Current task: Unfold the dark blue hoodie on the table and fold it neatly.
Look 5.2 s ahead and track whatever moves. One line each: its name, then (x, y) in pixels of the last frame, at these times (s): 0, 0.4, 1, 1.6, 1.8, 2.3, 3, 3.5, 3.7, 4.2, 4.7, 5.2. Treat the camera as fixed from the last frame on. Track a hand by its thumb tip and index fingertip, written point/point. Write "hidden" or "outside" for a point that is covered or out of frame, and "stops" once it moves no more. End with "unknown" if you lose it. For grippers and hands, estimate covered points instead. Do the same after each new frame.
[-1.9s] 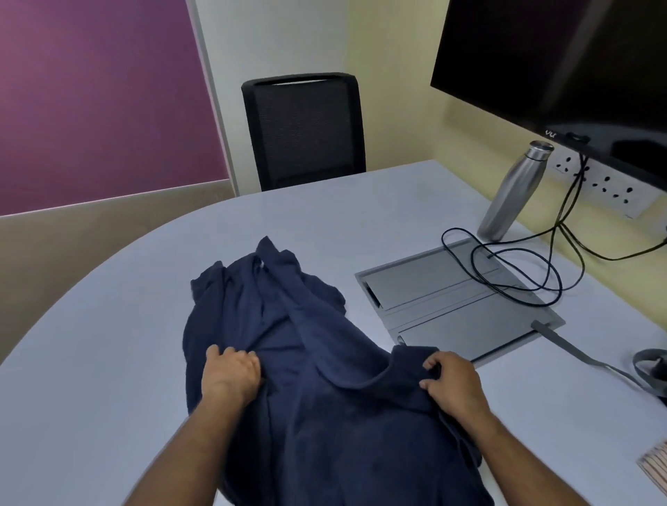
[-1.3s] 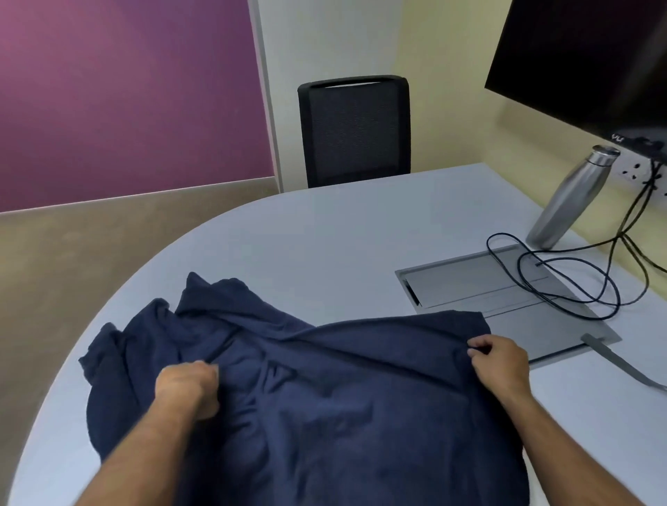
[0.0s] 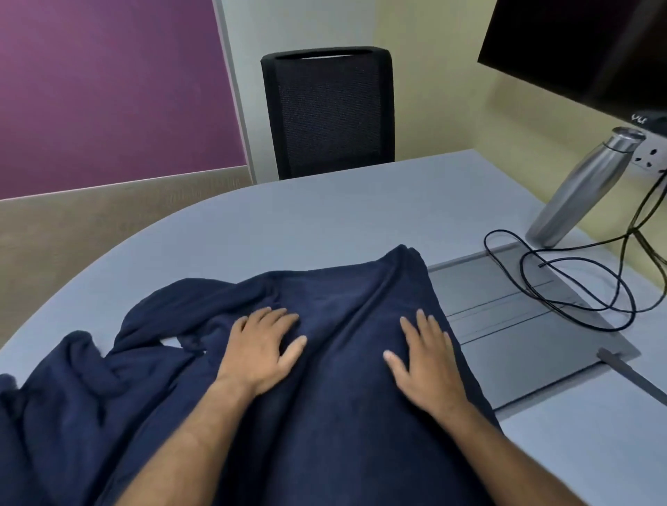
dark blue hoodie: (307, 402) (304, 377) (310, 378) (313, 376) (312, 374) (318, 354) (318, 353) (317, 367) (321, 368) (319, 386) (318, 409) (310, 448)
left hand: (306, 341)/(294, 320) (286, 328)/(249, 296) (283, 323)/(248, 292) (299, 326)/(267, 291) (290, 319)/(257, 285) (284, 327)/(259, 265) (286, 322)/(263, 262) (278, 332)/(272, 307) (323, 393)/(306, 365) outside/(323, 427) outside/(316, 452) outside
right hand: (387, 356)/(406, 321) (392, 354)/(416, 315) (423, 325)/(441, 332) (470, 310)/(461, 304) (448, 296)/(443, 282) (380, 268)/(402, 249) (383, 260)/(405, 244) (424, 304)/(431, 284) (449, 386)/(467, 348) (489, 438)/(500, 388) (473, 430)/(487, 389) outside/(348, 455)

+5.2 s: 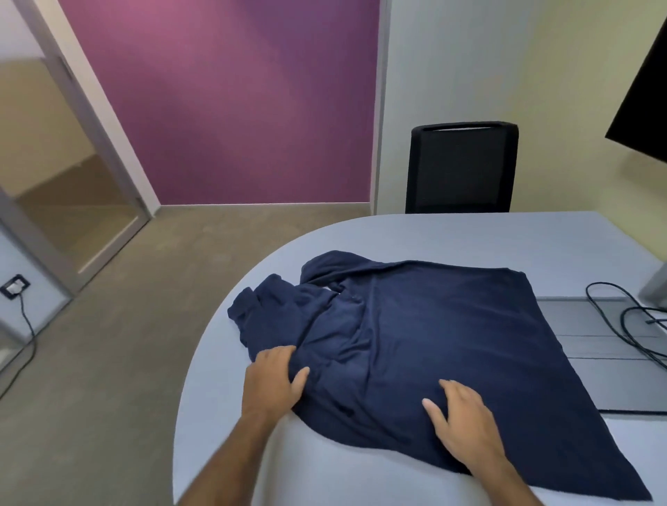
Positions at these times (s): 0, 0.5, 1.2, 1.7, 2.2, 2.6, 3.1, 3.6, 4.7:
dark blue hoodie: (417, 355) (393, 346) (376, 344) (385, 356) (393, 363) (392, 366) (393, 361) (396, 357) (410, 356)
left hand: (303, 366)/(290, 351) (260, 344)/(246, 347) (251, 360)/(247, 365) (299, 496)/(298, 490) outside outside/(339, 496) (307, 479)/(299, 467) (312, 437)/(313, 396) (330, 354)/(326, 314)
right hand: (422, 398)/(436, 379) (284, 393)/(297, 369) (293, 411)/(293, 416) outside outside outside outside (429, 480)/(426, 444) (480, 390)/(499, 367)

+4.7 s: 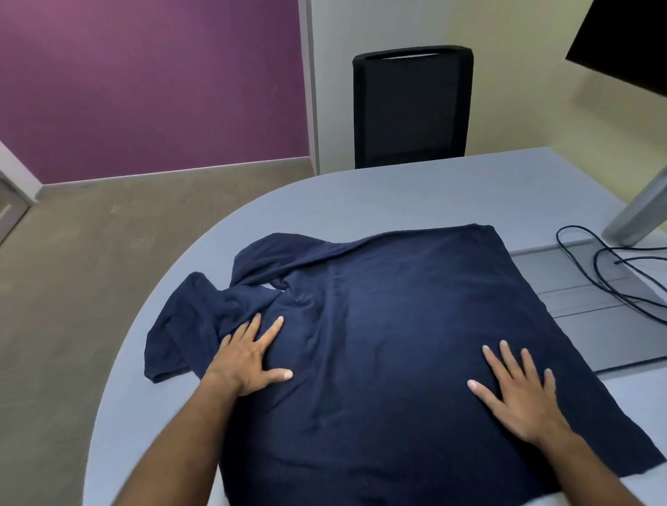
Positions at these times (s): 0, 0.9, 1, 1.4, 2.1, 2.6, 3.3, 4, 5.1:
dark blue hoodie: (391, 355) (362, 345) (360, 338) (355, 342) (358, 344) (352, 347) (359, 331) (370, 312) (361, 310)
left hand: (292, 373)/(279, 318) (248, 287)/(229, 269) (240, 285)/(225, 271) (197, 228)/(192, 223) (291, 231)/(289, 211) (234, 291)/(220, 294) (325, 295)/(322, 267) (330, 280)/(324, 242) (331, 281)/(323, 242)
right hand: (474, 380)/(489, 346) (446, 318)/(471, 300) (447, 317)/(472, 298) (447, 318)/(471, 300) (447, 318)/(471, 300) (445, 317)/(472, 299) (424, 261)/(435, 252) (419, 248)/(448, 224) (353, 255)/(363, 228)

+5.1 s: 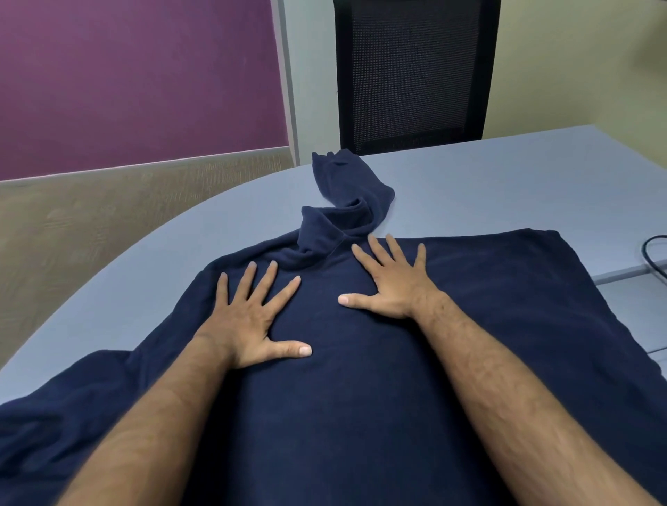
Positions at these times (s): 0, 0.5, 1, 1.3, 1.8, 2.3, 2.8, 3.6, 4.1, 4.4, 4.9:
dark blue hoodie: (360, 391) (377, 416) (391, 465) (399, 486) outside outside outside (420, 413) (391, 418) (408, 433) (401, 431)
left hand: (308, 346)/(294, 276) (273, 378)/(249, 319) outside/(256, 469) outside outside outside outside (356, 441)/(356, 422) (353, 445)/(348, 446) outside outside
right hand: (342, 297)/(356, 248) (525, 362)/(534, 314) outside/(614, 466) outside outside outside outside outside outside/(655, 405) (639, 491)/(617, 429) (622, 491)/(621, 424)

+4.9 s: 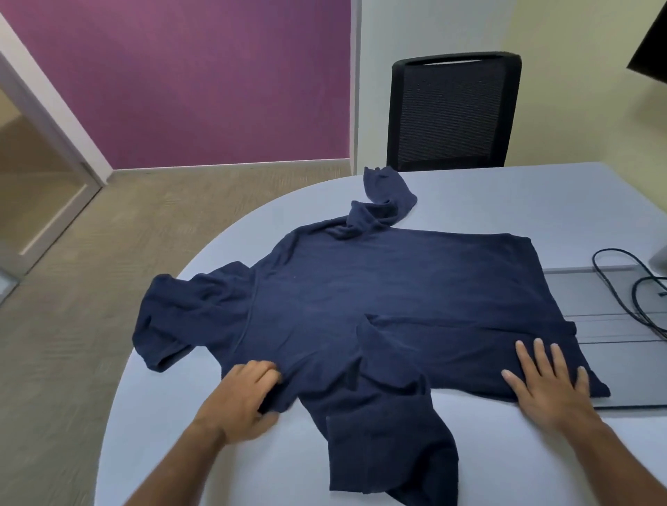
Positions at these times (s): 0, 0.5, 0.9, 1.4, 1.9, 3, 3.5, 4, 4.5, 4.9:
dark blue hoodie: (386, 313) (383, 312) (381, 308) (382, 308) (377, 315) (349, 346) (369, 314) (378, 304) stops
left hand: (276, 419)/(277, 388) (259, 319)/(260, 319) (251, 345)/(237, 346) (237, 341)/(239, 333) (326, 417)/(316, 392) (331, 324)/(328, 302) (295, 352)/(284, 353) (315, 284)/(313, 291) (309, 295)/(306, 299) (304, 295)/(308, 290)
right hand: (508, 370)/(523, 343) (510, 370)/(526, 342) (510, 370)/(526, 341) (505, 369)/(523, 344) (347, 416)/(353, 381) (351, 291)/(350, 272) (475, 154)/(490, 147) (555, 266)/(563, 263) (563, 340)/(563, 332) (570, 352)/(576, 343)

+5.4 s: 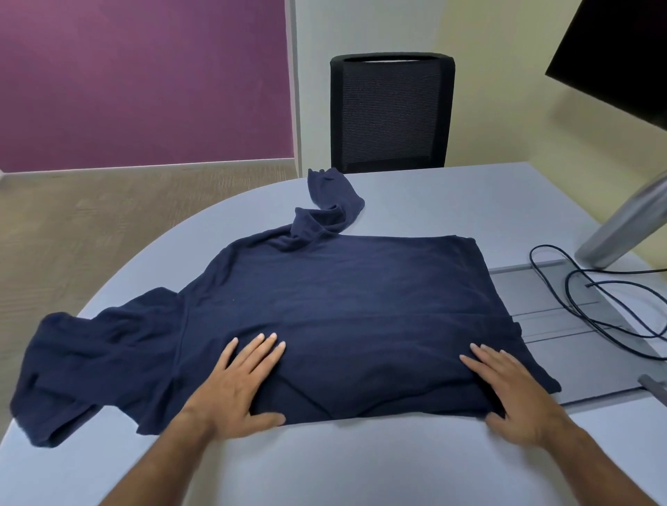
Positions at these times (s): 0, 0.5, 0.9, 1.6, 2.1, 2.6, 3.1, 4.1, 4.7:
dark blue hoodie: (328, 329) (328, 328) (341, 354) (358, 451) (367, 484) (372, 490) (372, 485) (390, 424) (399, 489)
left hand: (283, 417)/(280, 346) (244, 396)/(280, 351) (240, 436)/(278, 390) outside outside outside (306, 461)/(308, 426) (346, 321)/(344, 318) (337, 396)/(330, 401)
right hand: (493, 416)/(465, 359) (512, 420)/(464, 351) (553, 481)/(479, 386) outside/(530, 489) outside outside (573, 436)/(564, 428) (535, 347)/(513, 329) (591, 434)/(564, 411)

